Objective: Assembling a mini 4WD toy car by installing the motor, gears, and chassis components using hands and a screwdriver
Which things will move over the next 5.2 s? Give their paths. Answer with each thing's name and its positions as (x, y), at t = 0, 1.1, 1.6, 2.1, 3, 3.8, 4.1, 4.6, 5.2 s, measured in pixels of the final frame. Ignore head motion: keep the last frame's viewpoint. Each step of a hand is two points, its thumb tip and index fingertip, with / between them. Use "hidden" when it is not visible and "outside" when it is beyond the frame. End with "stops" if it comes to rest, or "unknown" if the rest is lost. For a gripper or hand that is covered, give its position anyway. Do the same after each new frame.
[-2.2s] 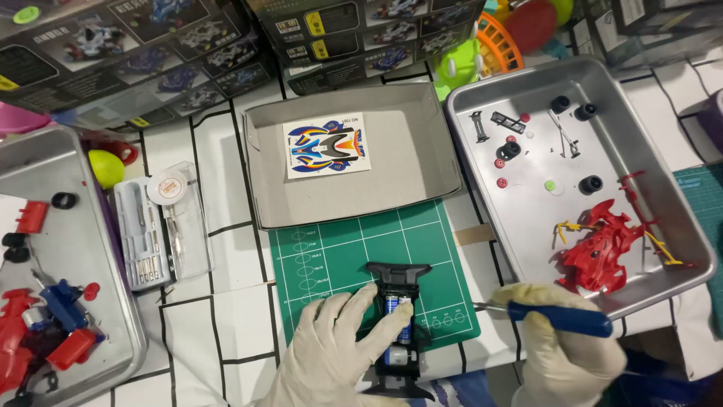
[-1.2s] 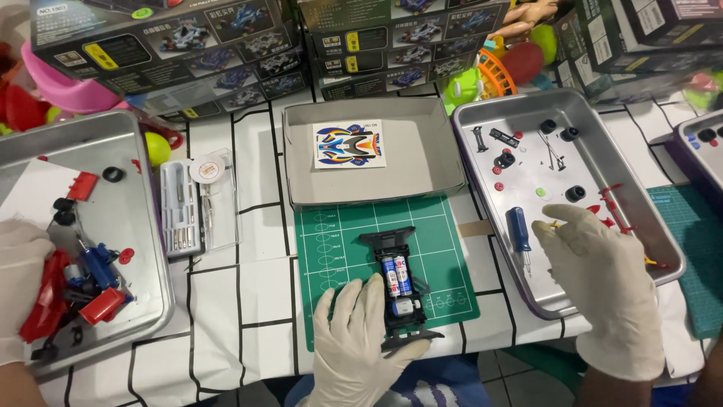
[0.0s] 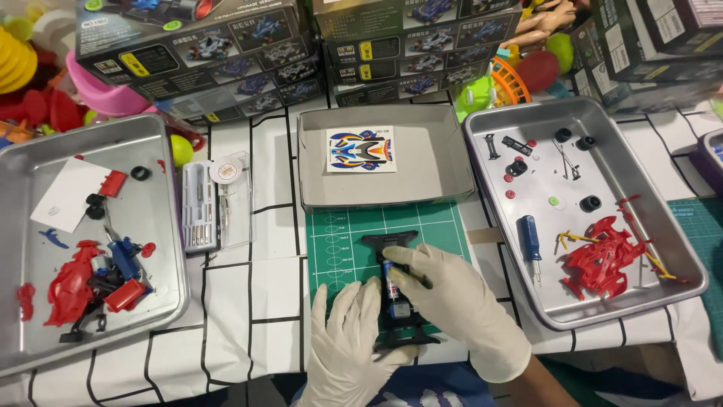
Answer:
black toy car chassis: (396, 289) (384, 284) (390, 287) (390, 287) (399, 290) (398, 287) (400, 284) (396, 276) (393, 274)
blue and white AA battery: (390, 279) (389, 310) (360, 360) (141, 288) (147, 273) (141, 272) stops
blue and white AA battery: hidden (421, 297) (381, 349) (282, 319) (163, 284) stops
left hand: (427, 352)/(373, 281) (398, 340)/(371, 291) (390, 340)/(386, 321) (157, 288)/(143, 274) (163, 288)/(129, 263) (370, 272)/(369, 252) (374, 255)/(372, 247) (383, 250)/(375, 239) (373, 247)/(366, 250)
right hand: (395, 272)/(386, 252) (405, 297)/(396, 286) (414, 351)/(405, 294) (497, 319)/(471, 290) (404, 260)/(400, 264) (401, 253)/(400, 255) (400, 257)/(402, 258) (408, 249)/(398, 249) (390, 254)/(386, 245)

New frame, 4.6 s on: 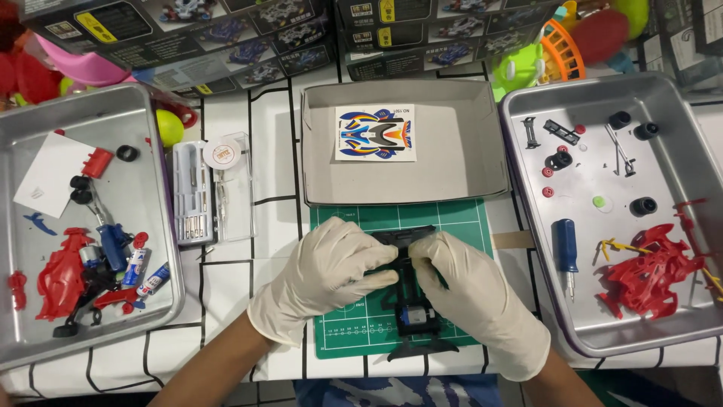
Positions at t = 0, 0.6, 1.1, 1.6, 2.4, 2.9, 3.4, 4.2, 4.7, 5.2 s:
black toy car chassis: (413, 294) (410, 293) (410, 293) (410, 292) (410, 295) (409, 294) (409, 295) (413, 301) (420, 305) (423, 307)
left hand: (400, 265)/(391, 251) (389, 268)/(380, 264) (384, 258)/(366, 273) (369, 249)/(365, 266) (386, 257)/(385, 259) (384, 260)/(391, 255) (384, 255)/(389, 262) (383, 254)/(371, 269) (395, 271)/(402, 258) (395, 272)/(401, 266)
right hand: (428, 259)/(416, 259) (408, 270)/(403, 260) (411, 267)/(401, 263) (415, 256)/(408, 253) (411, 255)/(402, 256) (415, 257)/(406, 259) (443, 268)/(435, 264) (678, 258)/(672, 236) (661, 173)/(630, 167) (677, 158)/(647, 152)

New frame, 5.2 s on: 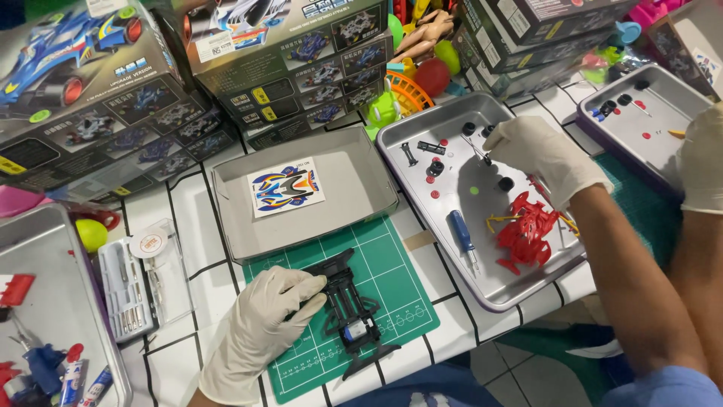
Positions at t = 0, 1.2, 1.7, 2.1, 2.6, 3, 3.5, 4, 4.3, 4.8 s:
red plastic car body frame: (526, 234) (524, 234) (552, 218) (498, 201) (487, 200) stops
tiny metal part: hidden hidden hidden hidden hidden hidden (467, 252) (339, 272) (330, 276) (332, 274)
left hand: (319, 289)/(321, 281) (322, 291)/(321, 283) (322, 291)/(321, 284) (328, 301)/(323, 283) (319, 290)/(316, 264) (307, 283)/(313, 291) (319, 291)/(328, 282) (321, 288)/(315, 292) stops
right hand: (498, 143)/(483, 144) (580, 197)/(570, 171) (566, 197)/(578, 186) (641, 147)/(630, 134) (518, 245)/(515, 235) (524, 243)/(523, 236) (472, 264)/(473, 253) (350, 279)/(342, 269) (343, 278)/(334, 269) (343, 278)/(336, 270)

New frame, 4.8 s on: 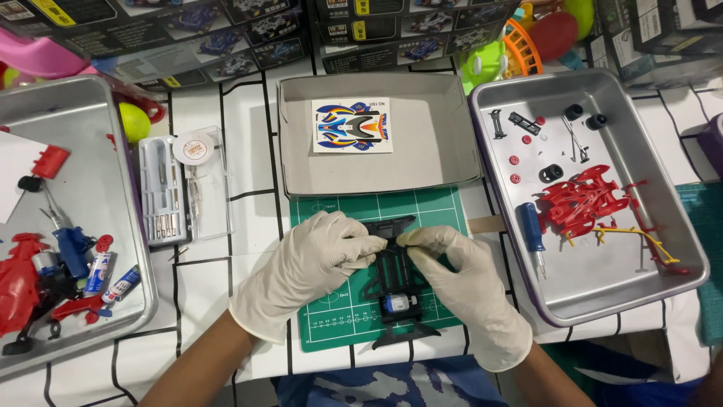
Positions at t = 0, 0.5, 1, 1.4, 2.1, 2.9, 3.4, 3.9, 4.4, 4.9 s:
black toy car chassis: (395, 282) (397, 282) (400, 298) (400, 298) (400, 298) (397, 285) (402, 287) (401, 283) stops
tiny metal part: (399, 241) (426, 242) (409, 276) (402, 272) (402, 269) (406, 243) (408, 238) (423, 237) (416, 223) (418, 218)
left hand: (371, 250)/(367, 253) (375, 248)/(381, 232) (406, 274)/(414, 237) (397, 263)/(407, 250) (396, 263)/(402, 253) (364, 251)/(371, 215) (363, 243)/(366, 228) (371, 238)/(371, 234) (367, 235)/(368, 232) (365, 235)/(367, 234)
right hand: (409, 249)/(406, 239) (421, 246)/(426, 231) (406, 284)/(423, 274) (414, 281)/(428, 275) (411, 279)/(421, 283) (411, 250)/(413, 235) (413, 250)/(415, 235) (427, 237)/(431, 228) (441, 235)/(436, 226) (423, 232)/(420, 208)

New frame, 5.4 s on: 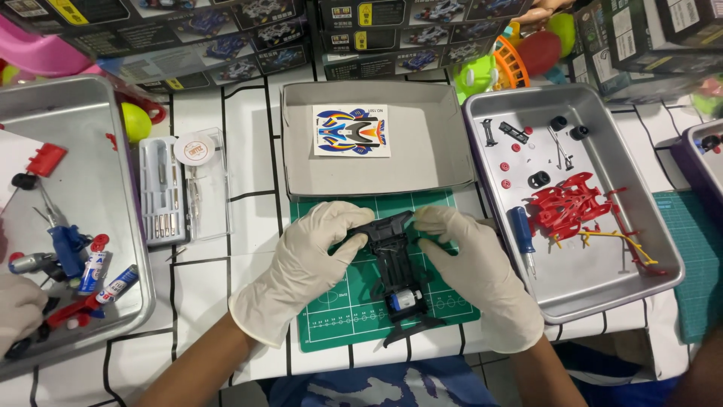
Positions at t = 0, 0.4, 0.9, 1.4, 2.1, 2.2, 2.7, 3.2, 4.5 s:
tiny metal part: (416, 225) (415, 229) (415, 236) (398, 233) hidden hidden hidden hidden hidden
left hand: (365, 235)/(372, 224) (367, 235)/(367, 232) (364, 235)/(374, 218) (367, 234)/(378, 212) (366, 232)/(373, 223) (366, 232)/(371, 226) (364, 235)/(374, 219) (370, 235)/(381, 212) (380, 258)/(392, 227)
right hand: (421, 243)/(416, 219) (425, 246)/(417, 224) (416, 243)/(425, 222) (397, 238)/(403, 226) (398, 247)/(402, 226) (410, 243)/(417, 220) (404, 246)/(414, 217) (393, 252)/(398, 219) (397, 260)/(400, 225)

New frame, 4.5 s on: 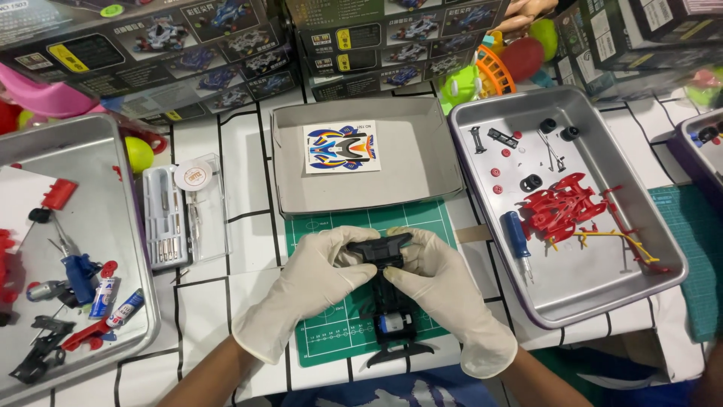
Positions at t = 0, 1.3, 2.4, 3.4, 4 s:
flat black gear cover: (503, 138) (516, 141) (436, 263) (384, 256) (388, 255)
right hand: (386, 271)/(389, 237) (521, 144)/(516, 135) (451, 273)/(442, 250) (400, 265)/(393, 246) (418, 256)/(418, 237)

